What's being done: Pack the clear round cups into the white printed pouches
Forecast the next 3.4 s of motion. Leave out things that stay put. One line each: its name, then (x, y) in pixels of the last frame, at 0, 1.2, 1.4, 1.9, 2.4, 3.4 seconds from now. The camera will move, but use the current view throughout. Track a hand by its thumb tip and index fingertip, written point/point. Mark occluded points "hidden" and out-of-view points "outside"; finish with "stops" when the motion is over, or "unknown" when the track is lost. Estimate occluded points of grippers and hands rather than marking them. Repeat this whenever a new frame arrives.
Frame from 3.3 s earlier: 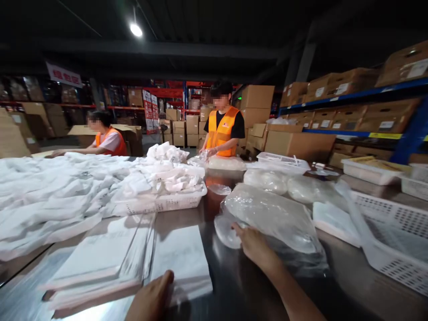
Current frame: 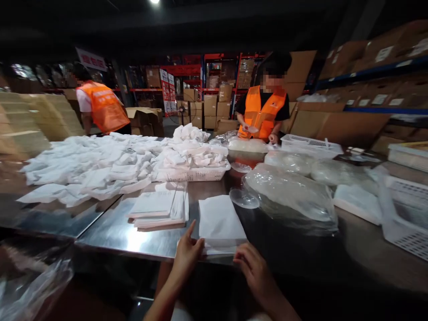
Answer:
white printed pouch: (221, 223) (224, 229) (225, 229) (223, 225) (222, 214) (221, 222)
left hand: (207, 236)/(195, 221) (195, 255)/(201, 248) (192, 237)/(206, 222) (208, 240)/(224, 225) (205, 216)/(208, 224) (203, 216)/(203, 228)

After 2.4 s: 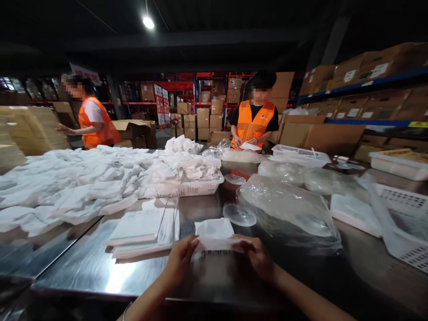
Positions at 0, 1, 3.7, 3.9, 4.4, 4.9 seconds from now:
white printed pouch: (215, 235) (215, 244) hidden hidden hidden hidden
clear round cup: (239, 214) (239, 214) (239, 214) (233, 212) (229, 212) (225, 216)
left hand: (196, 239)/(201, 248) (194, 239)/(195, 252) (142, 232)/(141, 237) (141, 232)/(140, 240) (142, 227)/(144, 231) (150, 234)/(151, 233)

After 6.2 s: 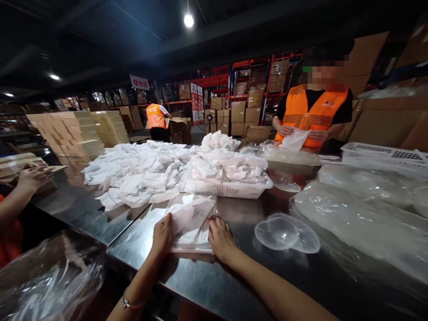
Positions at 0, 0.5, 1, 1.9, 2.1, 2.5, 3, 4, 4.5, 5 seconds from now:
white printed pouch: (191, 216) (192, 216) (188, 220) (192, 215) (192, 216) (190, 216) (191, 217) (196, 213) (196, 210) (196, 209)
right hand: (212, 231)/(205, 220) (204, 235)/(196, 223) (204, 232)/(198, 228) (203, 234)/(198, 229) (203, 233)/(198, 227) (202, 234)/(197, 227) (220, 214)/(218, 208) (210, 227)/(202, 222) (206, 229)/(200, 217) (200, 220)/(197, 223)

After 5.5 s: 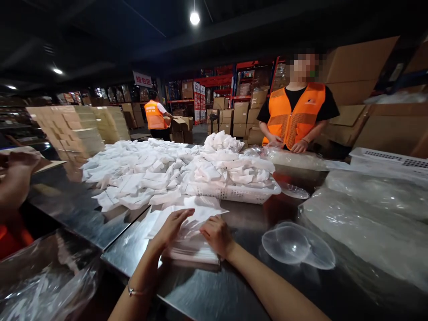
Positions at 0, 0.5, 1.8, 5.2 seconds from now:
white printed pouch: (194, 219) (193, 219) hidden (271, 293)
left hand: (190, 212)/(196, 213) (191, 223)/(193, 220) unknown

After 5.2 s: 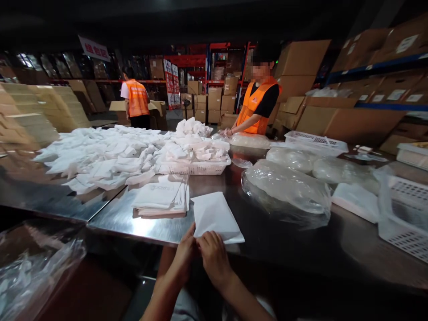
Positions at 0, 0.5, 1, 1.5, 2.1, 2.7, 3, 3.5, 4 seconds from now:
white printed pouch: (217, 218) (217, 224) (218, 228) (217, 232) (224, 206) (220, 218) (223, 213) (219, 224) (219, 225)
left hand: (200, 238)/(198, 223) (198, 243)/(194, 223) (196, 232)/(214, 223) (203, 235)/(208, 237) (203, 217)/(211, 223) (207, 237)/(216, 233) (205, 212)/(207, 217) (198, 211)/(200, 219) (199, 212)/(199, 219)

